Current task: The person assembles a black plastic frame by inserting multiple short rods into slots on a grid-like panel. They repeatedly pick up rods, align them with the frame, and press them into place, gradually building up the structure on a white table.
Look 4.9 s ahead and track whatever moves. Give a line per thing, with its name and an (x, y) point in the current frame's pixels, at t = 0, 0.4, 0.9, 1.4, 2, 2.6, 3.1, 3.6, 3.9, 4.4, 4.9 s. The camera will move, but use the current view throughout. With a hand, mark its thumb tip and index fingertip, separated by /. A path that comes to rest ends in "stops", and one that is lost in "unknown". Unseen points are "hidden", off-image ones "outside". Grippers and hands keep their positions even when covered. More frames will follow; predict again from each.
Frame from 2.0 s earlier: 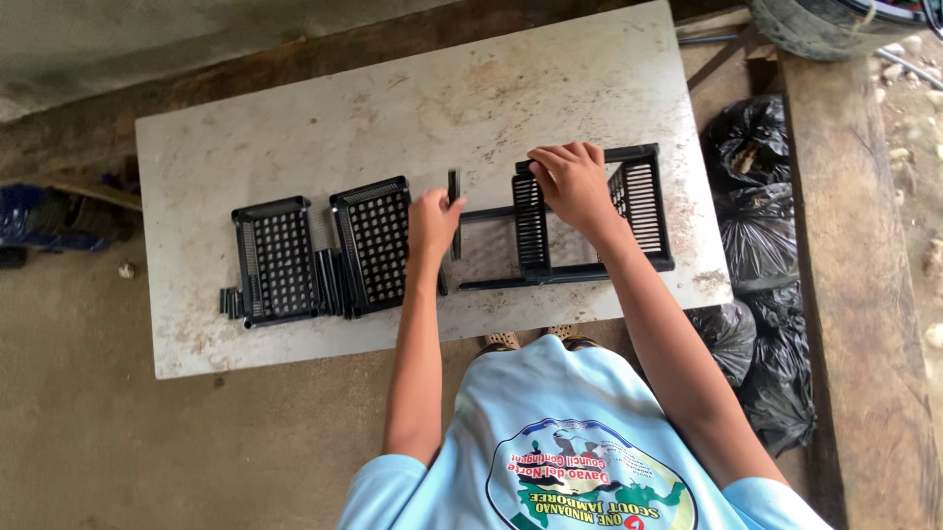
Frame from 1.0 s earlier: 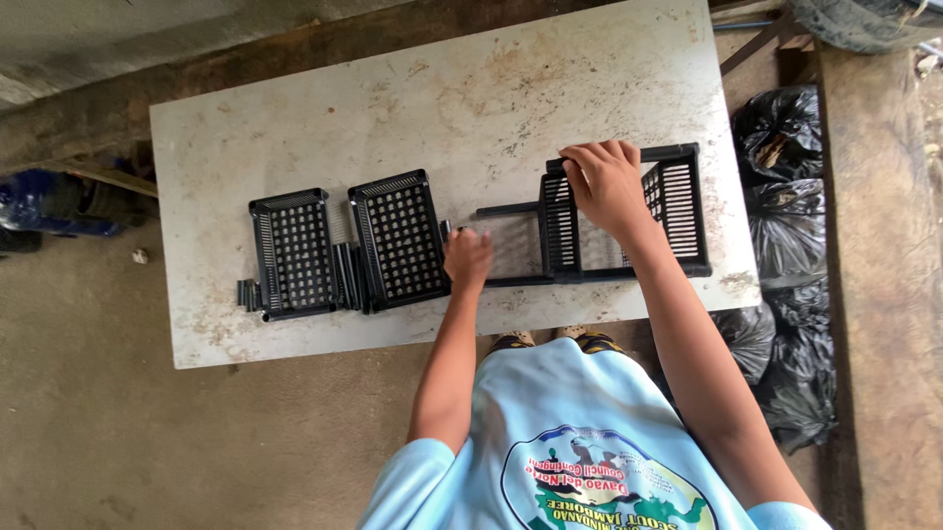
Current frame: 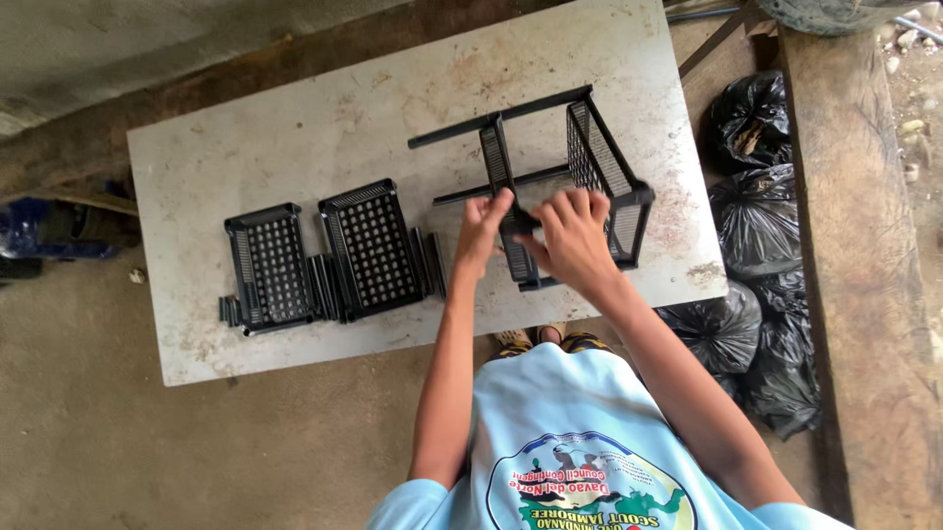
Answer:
black plastic basket rack: (567, 191) (591, 213) (589, 221) (589, 232) (596, 240) (593, 237) (596, 239) (594, 242) stops
black plastic rod: (445, 132) (483, 152) (487, 161) (485, 166) (490, 179) (488, 176) (498, 180) (490, 171) (490, 166) (470, 258) (459, 260)
black plastic rod: (463, 194) (490, 179) (498, 185) (502, 194) stops
left hand: (506, 195)/(495, 205) (557, 254)/(525, 238) (536, 211)/(519, 200) (515, 171)/(516, 152) (517, 185)/(516, 176) (511, 181)/(515, 167) (510, 185)/(517, 180) (485, 202)/(476, 192) (487, 198)/(478, 200) (491, 284)/(487, 299) (483, 291)/(470, 303)
right hand: (519, 240)/(534, 211) (556, 306)/(567, 279) (569, 201)/(577, 197) (570, 169)/(559, 150) (570, 178)/(556, 161) (571, 175)/(554, 157) (571, 175)/(555, 159) (574, 175)/(554, 162) (573, 178)/(555, 163) (564, 173)/(550, 164) (559, 180)/(561, 157)

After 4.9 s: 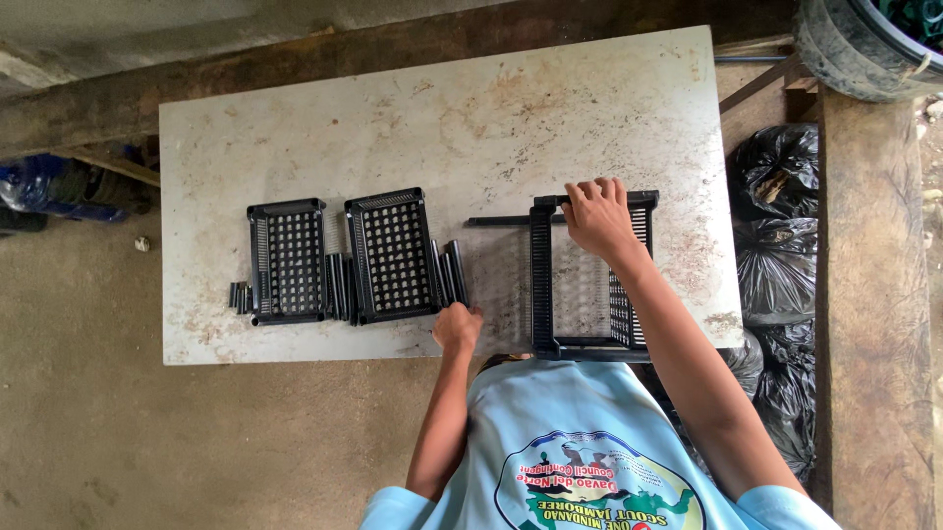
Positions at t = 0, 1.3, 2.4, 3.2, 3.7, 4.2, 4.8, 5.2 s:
black plastic basket rack: (592, 277) (614, 217) (606, 220) stops
black plastic rod: (458, 274) (480, 283) stops
black plastic rod: (498, 221) (494, 158) (492, 169) stops
left hand: (479, 307)/(465, 317) (562, 278)/(543, 238) (523, 177)/(530, 157) (522, 181)/(525, 161) (524, 186)/(522, 160) (516, 176)/(519, 157) (523, 186)/(522, 160) (522, 185)/(516, 171)
right hand: (566, 207)/(570, 185) (562, 232)/(571, 225) (580, 174)/(561, 159) stops

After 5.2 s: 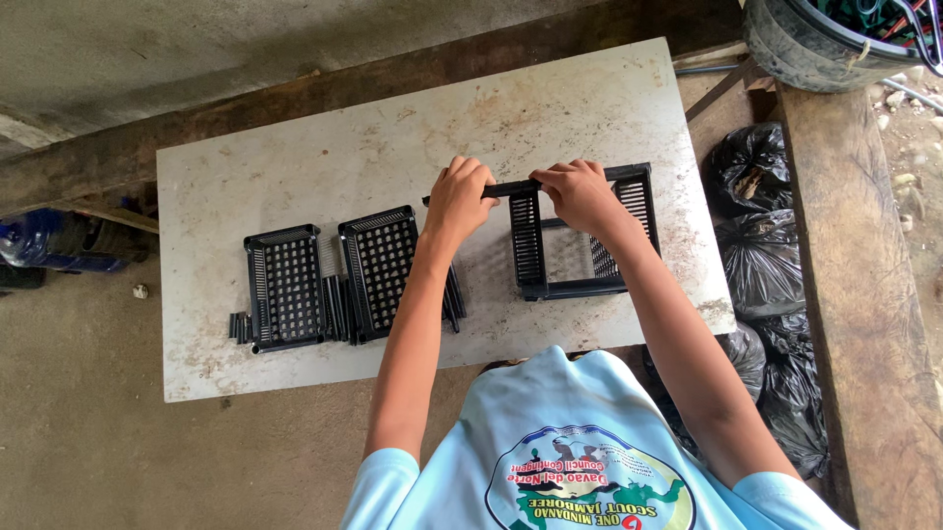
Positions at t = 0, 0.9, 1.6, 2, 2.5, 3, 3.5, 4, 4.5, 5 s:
black plastic rod: (466, 194) (468, 199) (467, 199) (464, 201) (464, 202) (461, 202) (461, 203) (454, 204) (456, 210) (469, 244)
left hand: (496, 201)/(489, 189) (498, 206)/(492, 189) (500, 205)/(497, 191) (496, 203)/(494, 187) (496, 208)/(491, 195) (489, 212)/(488, 191) (484, 207)/(480, 195) (485, 211)/(484, 196) (493, 216)/(488, 197) (486, 238)/(475, 240)

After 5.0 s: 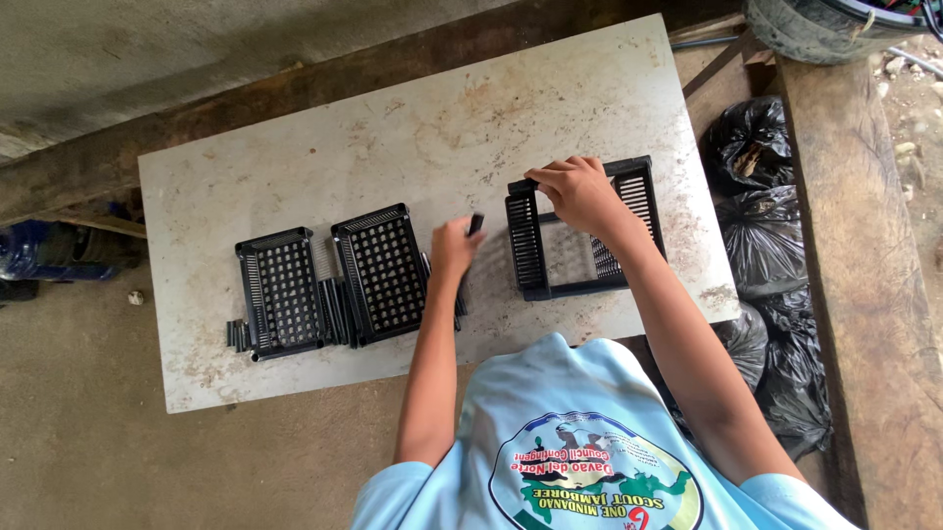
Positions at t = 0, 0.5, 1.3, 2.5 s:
black plastic rod: (470, 236) (471, 275) (461, 281) (443, 278)
left hand: (487, 228)/(476, 231) (478, 261)/(462, 253) (469, 264)/(456, 255) (458, 289)/(443, 279)
right hand: (544, 187)/(528, 176) (545, 189)/(529, 174) (556, 191)/(550, 159) (557, 189)/(551, 165)

